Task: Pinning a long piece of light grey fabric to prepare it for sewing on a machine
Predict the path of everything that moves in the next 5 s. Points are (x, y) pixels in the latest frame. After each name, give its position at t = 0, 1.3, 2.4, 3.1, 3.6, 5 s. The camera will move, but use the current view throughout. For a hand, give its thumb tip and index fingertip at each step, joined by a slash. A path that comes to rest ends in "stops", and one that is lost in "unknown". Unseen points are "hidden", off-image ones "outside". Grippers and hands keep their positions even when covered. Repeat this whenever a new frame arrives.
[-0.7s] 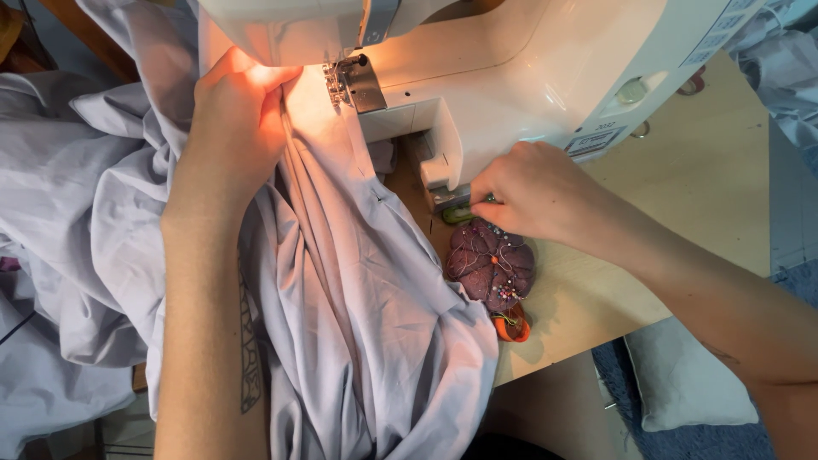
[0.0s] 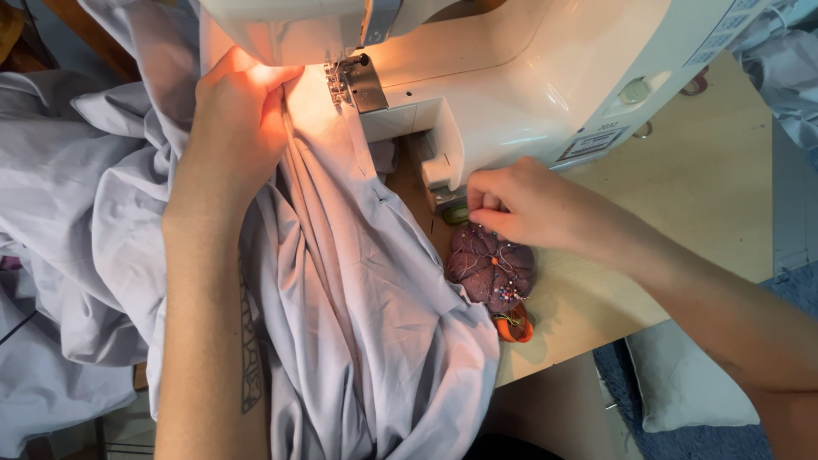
green thread snips: (460, 213) (460, 213) (470, 214) (473, 208) (463, 209) (459, 170)
left hand: (285, 78)/(296, 66) (284, 81)/(293, 65) (281, 80)/(293, 66) (282, 80)/(297, 66) (281, 82)/(298, 62) (435, 151)/(432, 141)
right hand: (479, 218)/(478, 212) (507, 215)/(472, 207) (502, 210)/(486, 205) (514, 214)/(521, 207) (494, 210)/(502, 201) (489, 162)/(494, 152)

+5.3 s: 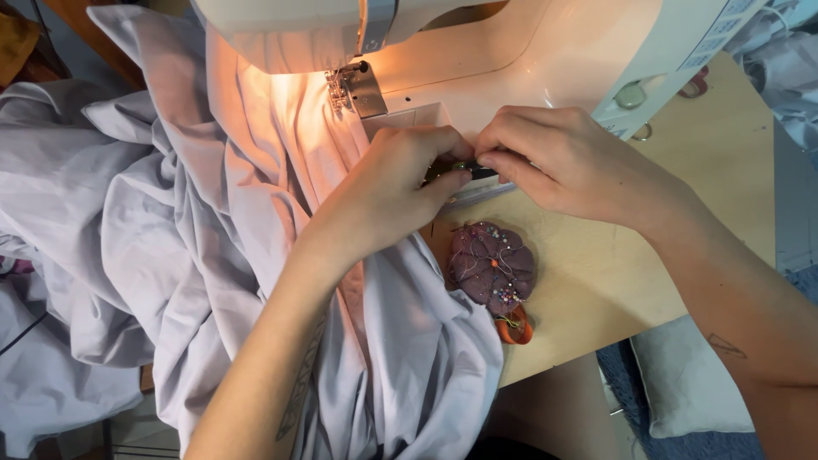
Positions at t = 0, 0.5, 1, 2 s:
green thread snips: (465, 170) (457, 167) (464, 166) (451, 152)
left hand: (463, 177)/(472, 159) (453, 170)/(467, 153) (457, 176)/(440, 142) (450, 132)/(452, 127)
right hand: (487, 164)/(491, 156) (486, 162)/(487, 155) (509, 140)/(479, 147) (486, 129)/(487, 126)

